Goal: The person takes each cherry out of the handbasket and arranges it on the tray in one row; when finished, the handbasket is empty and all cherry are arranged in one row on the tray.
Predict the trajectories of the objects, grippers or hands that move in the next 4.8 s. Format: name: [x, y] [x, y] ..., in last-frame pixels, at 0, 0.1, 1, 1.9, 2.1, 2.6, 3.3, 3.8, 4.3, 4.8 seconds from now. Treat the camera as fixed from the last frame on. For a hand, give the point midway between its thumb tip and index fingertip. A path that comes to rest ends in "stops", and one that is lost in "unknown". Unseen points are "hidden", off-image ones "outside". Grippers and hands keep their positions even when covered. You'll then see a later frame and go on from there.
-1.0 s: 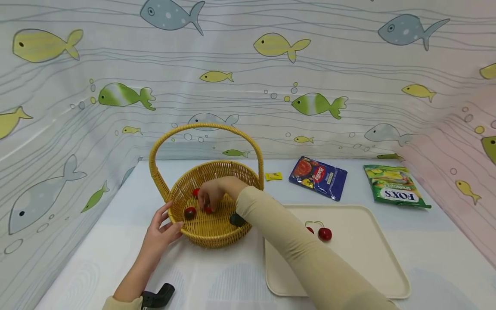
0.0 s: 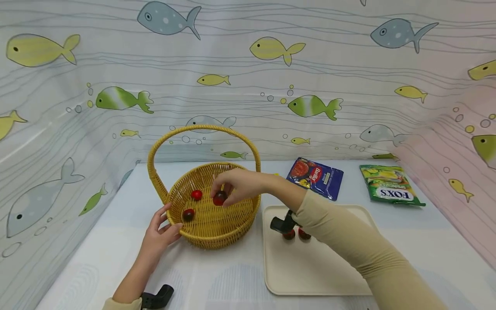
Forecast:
dark red cherry: [219, 198] [227, 198] [292, 205] [337, 221] [342, 224] [344, 228] [342, 230] [338, 234] stops
right hand: [213, 203] [220, 204] [284, 208] [330, 226] [336, 227] [337, 233] [332, 238] [331, 239] [336, 234] [321, 213]

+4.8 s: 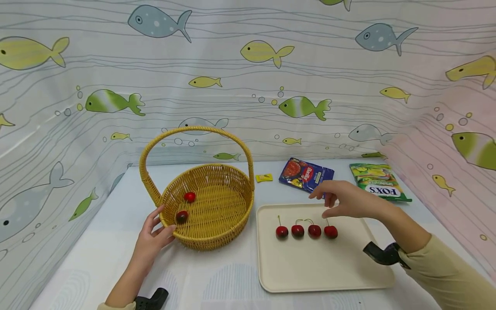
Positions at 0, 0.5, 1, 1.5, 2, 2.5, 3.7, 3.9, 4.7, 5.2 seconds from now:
bright red cherry: [190, 197] [190, 197] [190, 197] [190, 197] [190, 197] [190, 197] [196, 212] [202, 220] [210, 225] [206, 218]
right hand: [313, 210] [276, 204] [242, 205] [215, 208] [195, 200] [187, 194] [188, 204] [194, 213] [205, 225] [203, 212]

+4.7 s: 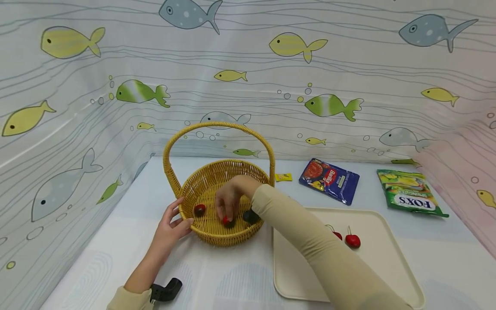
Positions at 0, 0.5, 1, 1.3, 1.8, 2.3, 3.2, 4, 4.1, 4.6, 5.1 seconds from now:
bright red cherry: [228, 221] [224, 214] [242, 206] [282, 216] [347, 236] [374, 244] [368, 239] stops
right hand: [222, 221] [221, 208] [237, 200] [279, 213] [346, 233] [374, 242] [362, 241] [367, 231] [366, 226] [313, 212] [266, 207]

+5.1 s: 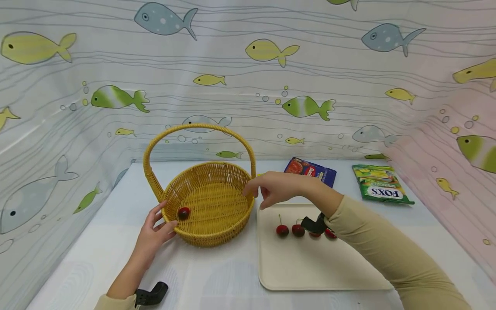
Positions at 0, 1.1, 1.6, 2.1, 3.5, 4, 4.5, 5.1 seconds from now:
dark red cherry: [184, 214] [184, 214] [184, 214] [184, 213] [224, 202] [272, 220] [320, 224] [360, 226]
right hand: [247, 205] [191, 200] [182, 199] [179, 211] [220, 207] [268, 224] [316, 227] [357, 231]

